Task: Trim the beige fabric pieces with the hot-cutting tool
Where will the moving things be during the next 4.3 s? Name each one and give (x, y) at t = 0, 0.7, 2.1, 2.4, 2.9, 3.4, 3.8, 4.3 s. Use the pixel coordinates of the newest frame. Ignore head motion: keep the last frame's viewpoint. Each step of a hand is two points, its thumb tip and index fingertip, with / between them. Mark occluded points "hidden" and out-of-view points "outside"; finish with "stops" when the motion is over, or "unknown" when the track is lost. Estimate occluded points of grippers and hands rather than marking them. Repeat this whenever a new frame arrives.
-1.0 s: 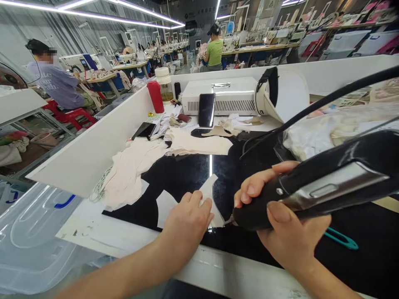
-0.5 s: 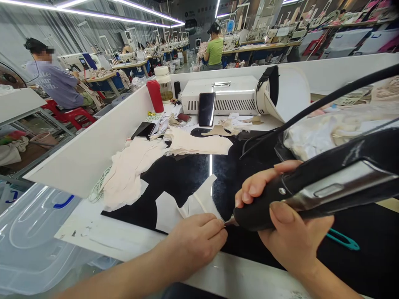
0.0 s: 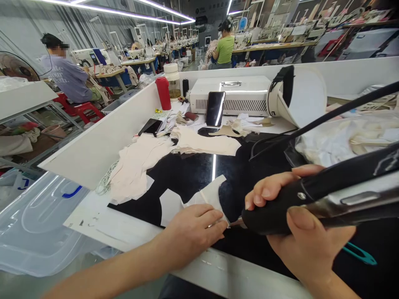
black hot-cutting tool: (334, 193) (318, 181) (310, 194) (326, 189) (346, 181) (324, 170) (308, 164) (324, 176)
beige fabric piece with seam: (196, 203) (198, 203) (200, 218) (203, 217) (205, 224) (206, 225) (206, 225) (212, 239)
left hand: (227, 230)/(226, 225) (225, 232)/(225, 225) (235, 257)/(230, 243) (230, 236)/(226, 230) (216, 230)/(219, 223) (216, 231)/(219, 222) (215, 231)/(220, 221) (218, 229)/(218, 219)
right hand: (279, 200)/(296, 176) (279, 178)/(298, 162) (268, 197)/(287, 172) (268, 196)/(286, 173) (271, 190)/(285, 169) (257, 177)/(273, 162) (250, 172)/(268, 159) (256, 187)/(273, 168)

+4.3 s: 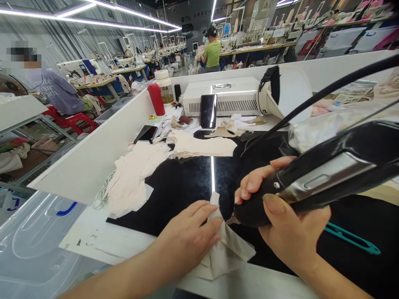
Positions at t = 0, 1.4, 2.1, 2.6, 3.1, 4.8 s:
black hot-cutting tool: (324, 174) (315, 178) (291, 165) (283, 157) (333, 136) outside
beige fabric piece with seam: (218, 246) (219, 249) (219, 253) (220, 254) (213, 251) (229, 279)
teal thread snips: (350, 238) (350, 238) (350, 238) (350, 238) (350, 238) (317, 268)
left hand: (223, 235)/(223, 223) (211, 230)/(216, 227) (211, 231)/(215, 226) (212, 230)/(215, 226) (215, 221)/(215, 222) (305, 295)/(254, 253)
right hand: (258, 190)/(273, 168) (257, 187)/(272, 168) (234, 180)/(251, 161) (229, 173)/(245, 158) (271, 168)/(281, 146) (327, 275)/(283, 251)

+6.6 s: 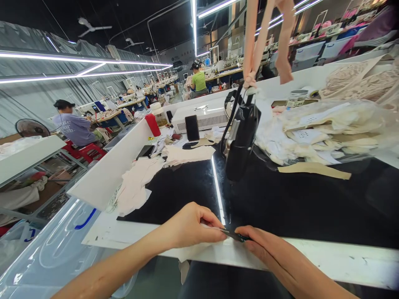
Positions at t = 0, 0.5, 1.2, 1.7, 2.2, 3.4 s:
beige fabric piece with seam: (196, 249) (197, 250) (198, 252) (200, 254) (198, 244) (190, 211)
teal thread snips: (236, 236) (236, 236) (237, 237) (239, 236) (276, 210) hidden
left hand: (225, 240)/(224, 240) (225, 241)/(223, 241) (227, 242)/(225, 243) (233, 246)/(229, 246) (227, 227)/(222, 229) (186, 187)/(185, 194)
right hand: (241, 233)/(230, 236) (243, 236)/(231, 238) (240, 235)/(230, 242) (245, 235)/(234, 241) (279, 217)/(272, 200) unknown

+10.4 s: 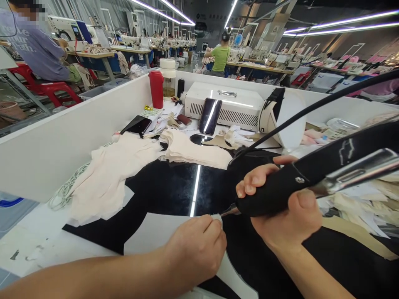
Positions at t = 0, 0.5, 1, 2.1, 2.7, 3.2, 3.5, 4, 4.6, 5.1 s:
black hot-cutting tool: (318, 170) (322, 176) (322, 176) (325, 178) (320, 180) (344, 184) outside outside outside outside
beige fabric piece with seam: (184, 241) (180, 239) (179, 241) (180, 240) (179, 241) (172, 226) (172, 218) stops
left hand: (216, 233)/(216, 243) (214, 232)/(214, 246) (218, 237)/(216, 239) (217, 241)/(219, 237) (218, 240)/(221, 233) (201, 213)/(208, 212) (210, 221)/(214, 227) (219, 239)/(221, 249) (228, 240)/(218, 250) (230, 242)/(222, 248)
right hand: (294, 189)/(276, 164) (289, 190)/(273, 166) (293, 196)/(271, 169) (283, 192)/(275, 170) (283, 201)/(270, 172) (286, 205)/(286, 173) unknown

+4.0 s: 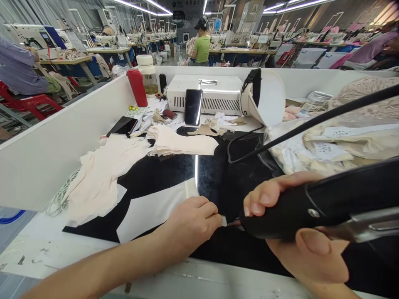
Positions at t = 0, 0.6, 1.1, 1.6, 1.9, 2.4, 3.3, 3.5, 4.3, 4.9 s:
black hot-cutting tool: (327, 206) (319, 205) (319, 206) (317, 197) (320, 202) (314, 206) (312, 211) (316, 211) (344, 188) (338, 185)
left hand: (211, 218)/(214, 227) (219, 218)/(212, 228) (220, 218)/(215, 225) (219, 221)/(215, 225) (222, 223)/(218, 228) (218, 221)/(216, 226) (215, 223)/(210, 229) (214, 225)/(207, 232) (203, 228)/(210, 233) (207, 229)/(211, 235)
right hand: (302, 227)/(288, 190) (313, 227)/(293, 185) (318, 234)/(292, 194) (301, 214)/(290, 181) (301, 216)/(287, 186) (305, 222)/(290, 189) (307, 221)/(299, 191) (305, 221)/(298, 192) (292, 205)/(286, 179) (267, 199)/(269, 179)

